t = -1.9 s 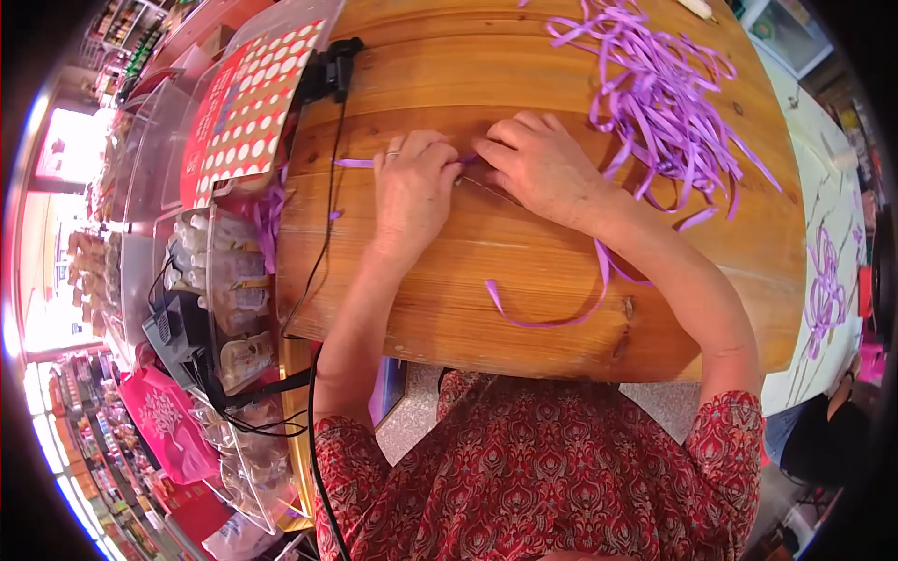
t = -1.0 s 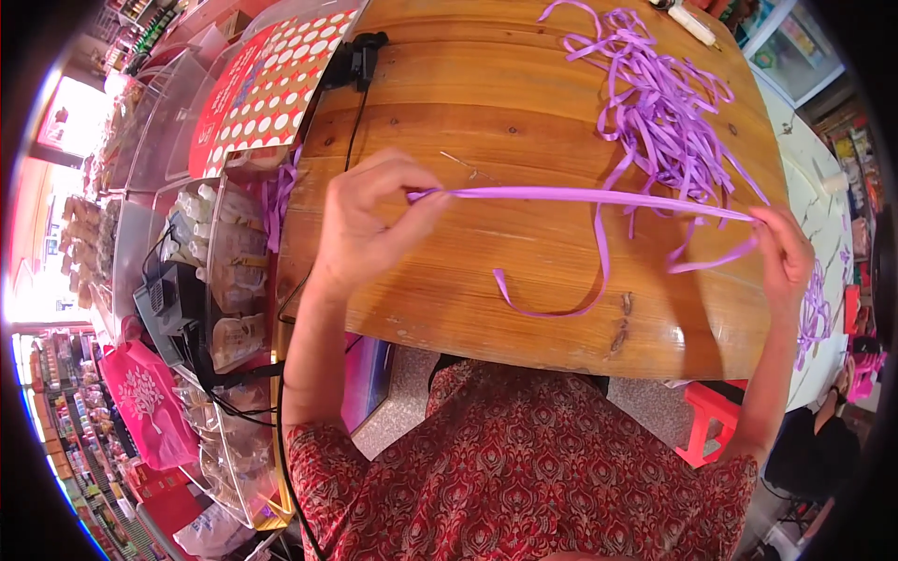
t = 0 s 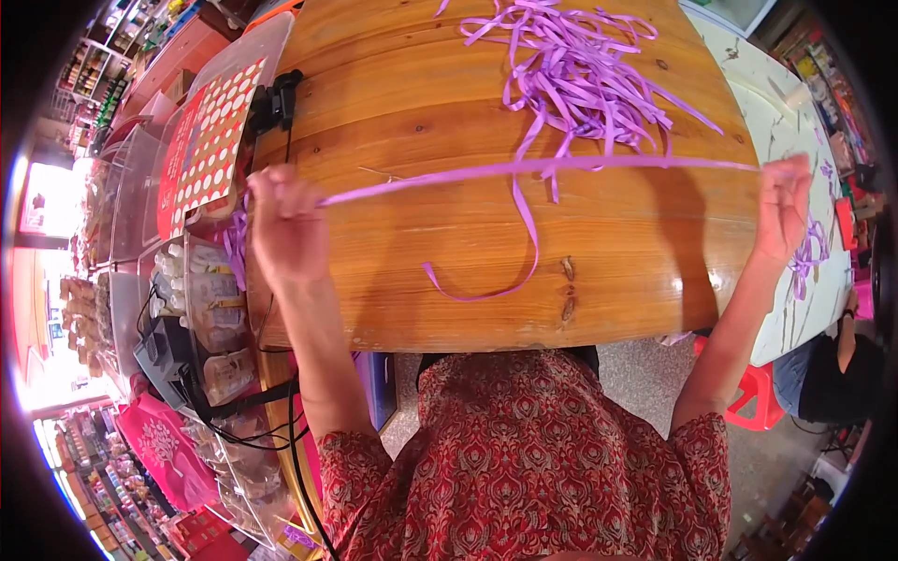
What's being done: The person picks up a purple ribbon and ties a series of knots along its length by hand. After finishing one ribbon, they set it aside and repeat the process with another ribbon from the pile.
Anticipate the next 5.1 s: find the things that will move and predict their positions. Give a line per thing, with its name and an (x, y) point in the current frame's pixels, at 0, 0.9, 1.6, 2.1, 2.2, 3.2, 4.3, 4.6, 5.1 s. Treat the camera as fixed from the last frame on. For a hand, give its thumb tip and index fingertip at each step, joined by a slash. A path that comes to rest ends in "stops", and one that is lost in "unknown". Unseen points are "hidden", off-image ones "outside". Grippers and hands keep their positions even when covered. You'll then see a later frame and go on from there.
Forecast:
purple satin ribbon: (533, 165) (515, 215) (535, 238) (527, 252) (525, 255) (512, 229) (518, 239) (516, 228) (521, 231)
left hand: (258, 183)/(265, 164) (491, 225)/(480, 166) (516, 238)/(520, 236) (512, 259)/(512, 254) (510, 258)/(510, 254) (495, 239)/(494, 222) (496, 244)/(507, 223) (500, 242)/(506, 222) (508, 242)/(511, 223)
right hand: (805, 174)/(804, 164) (528, 242)/(515, 170) (533, 245)/(530, 214) (537, 259)/(533, 232) (535, 259)/(531, 232) (541, 263)/(539, 231) (539, 270)/(519, 248) (531, 266)/(521, 236) (544, 238)/(539, 215)

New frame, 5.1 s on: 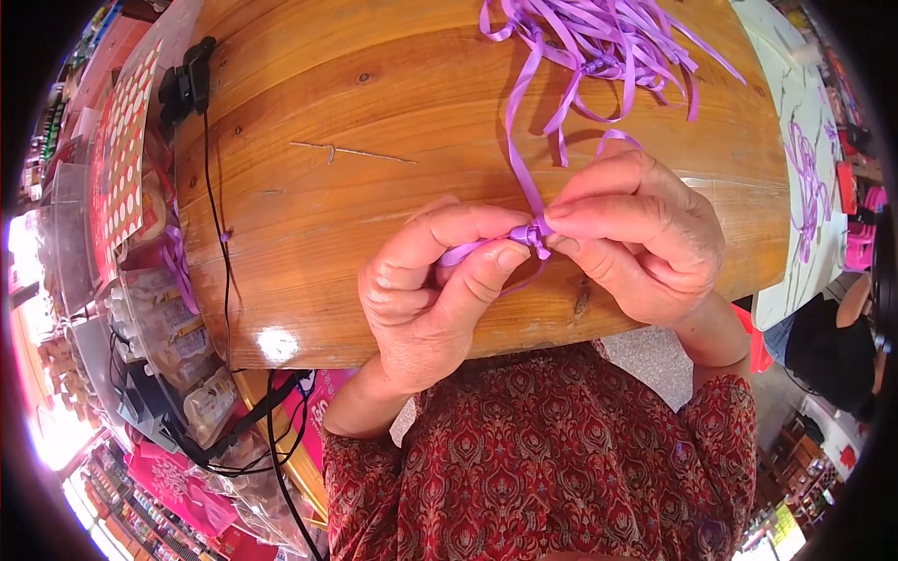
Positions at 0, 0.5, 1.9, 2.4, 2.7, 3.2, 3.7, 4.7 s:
purple satin ribbon: (530, 234) (532, 232) (537, 236) (536, 233) (535, 234) (548, 261) (550, 258) (555, 301)
left hand: (511, 249)/(514, 221) (512, 244)/(508, 218) (517, 249)/(510, 231) (511, 247)/(514, 226) (515, 249)/(513, 224) (532, 273)/(527, 247) (541, 276)/(533, 252) (550, 310)/(545, 290)
right hand: (561, 239)/(561, 217) (554, 244)/(552, 218) (550, 238)/(545, 215) (553, 235)/(549, 214) (557, 242)/(556, 218) (557, 275)/(572, 255) (562, 276)/(570, 251) (575, 307)/(580, 291)

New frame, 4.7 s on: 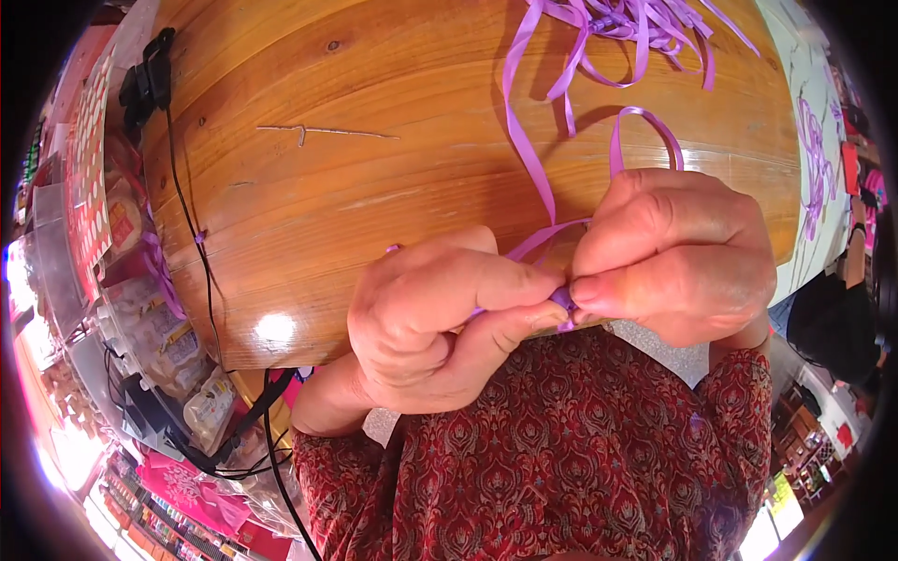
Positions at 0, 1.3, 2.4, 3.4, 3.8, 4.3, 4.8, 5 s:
purple satin ribbon: (563, 299) (540, 234) (525, 218) (541, 245) (536, 263) (551, 254) (556, 242) (534, 194)
left hand: (556, 305)/(552, 288) (523, 256)/(518, 221) (514, 241)/(513, 222) (529, 263)/(520, 248) (531, 286)/(506, 270) (549, 325)/(510, 310) (562, 312)/(535, 303) (527, 211)/(526, 226)
right hand: (585, 306)/(593, 291) (562, 275)/(542, 184) (544, 235)/(527, 184) (555, 267)/(576, 233) (589, 280)/(570, 242) (617, 310)/(589, 280) (586, 310)/(565, 262) (554, 249)/(553, 202)

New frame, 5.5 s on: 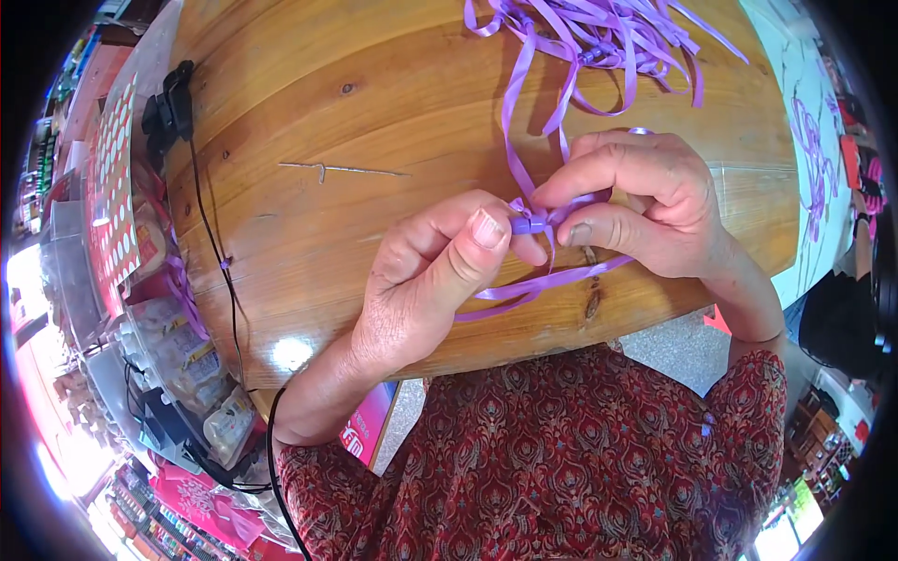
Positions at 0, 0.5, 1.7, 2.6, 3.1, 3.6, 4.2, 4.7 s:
purple satin ribbon: (530, 223) (538, 242) (544, 260) (738, 175) (830, 162) hidden hidden hidden
left hand: (486, 223)/(528, 262) (517, 257)/(516, 239) (520, 274)/(525, 246) (497, 231)/(498, 174) (501, 204)/(508, 186) (435, 176)/(446, 163) (441, 194)/(453, 181) (605, 157)/(618, 117)
right hand: (563, 239)/(551, 204) (574, 247)/(565, 208) (574, 272)/(565, 243) (788, 193)/(764, 187) unknown

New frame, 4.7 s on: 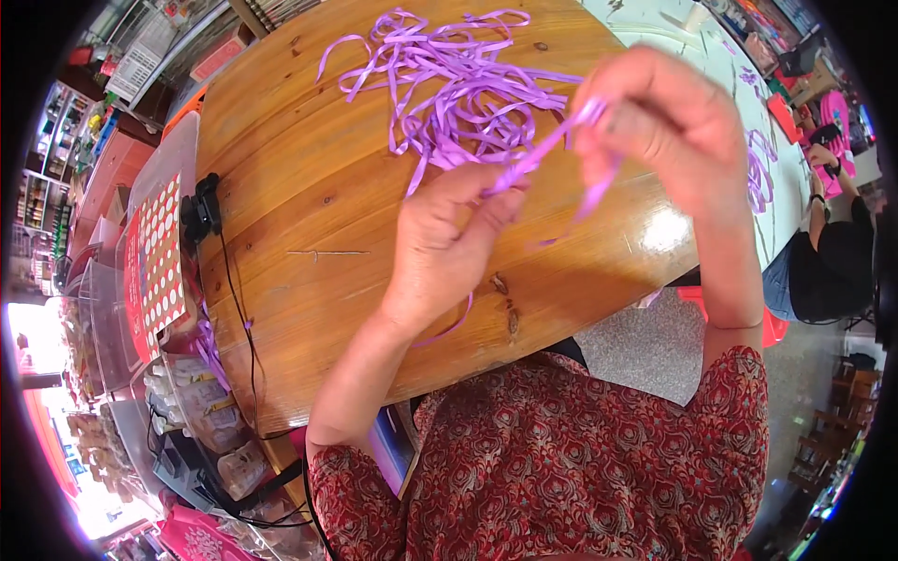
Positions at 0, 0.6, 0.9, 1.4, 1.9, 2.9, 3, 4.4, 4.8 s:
purple satin ribbon: (540, 151) (381, 178) (434, 181) (498, 206) (512, 216) (504, 210) (503, 211) (493, 240) (495, 246)
left hand: (513, 200)/(517, 170) (291, 223)/(283, 203) (486, 212)/(481, 170) (471, 210)/(470, 190) (503, 225)/(509, 222) (503, 230)/(500, 213) (503, 231)/(500, 213) (498, 249)/(494, 247) (498, 252)/(494, 247)
right hand: (605, 129)/(589, 126) (612, 146)/(604, 137) (536, 214)/(528, 203) (556, 217)/(553, 201) (576, 195)/(571, 162) (523, 235)/(501, 209) (523, 235)/(502, 209) (518, 247)/(502, 209) (515, 246)/(517, 239)

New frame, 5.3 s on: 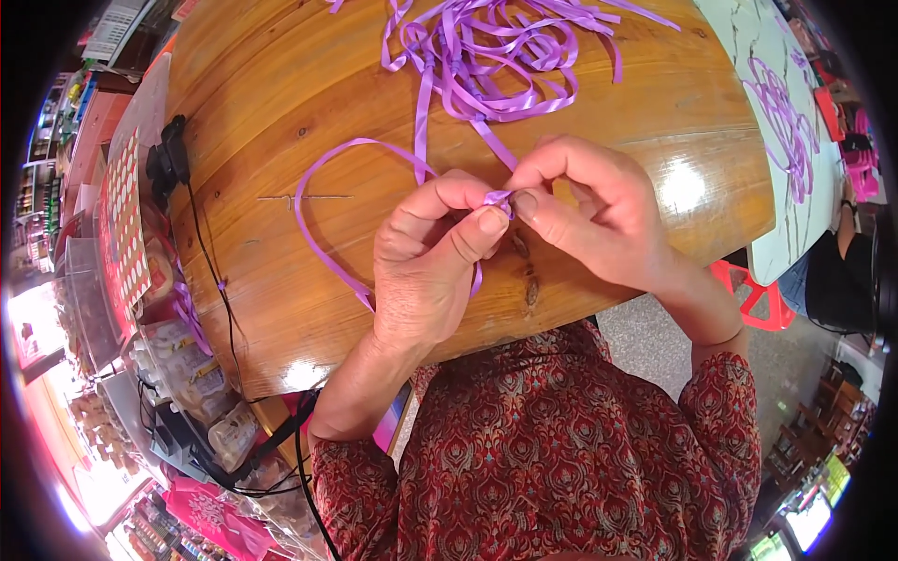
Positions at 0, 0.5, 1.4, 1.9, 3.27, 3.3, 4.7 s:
purple satin ribbon: (498, 201) (498, 214) (517, 212) (483, 242) (501, 232) (503, 233) (514, 169)
left hand: (499, 222)/(492, 203) (501, 226)/(496, 213) (511, 230)/(505, 205) (517, 242)/(522, 230) (454, 246)/(471, 242) (449, 247)/(470, 240) (420, 178)/(427, 176)
right hand: (527, 207)/(515, 192) (522, 228)/(512, 201) (545, 215)/(548, 198) (548, 258)/(514, 219) (547, 241)/(543, 208) (535, 237)/(530, 196) (608, 182)/(603, 159)

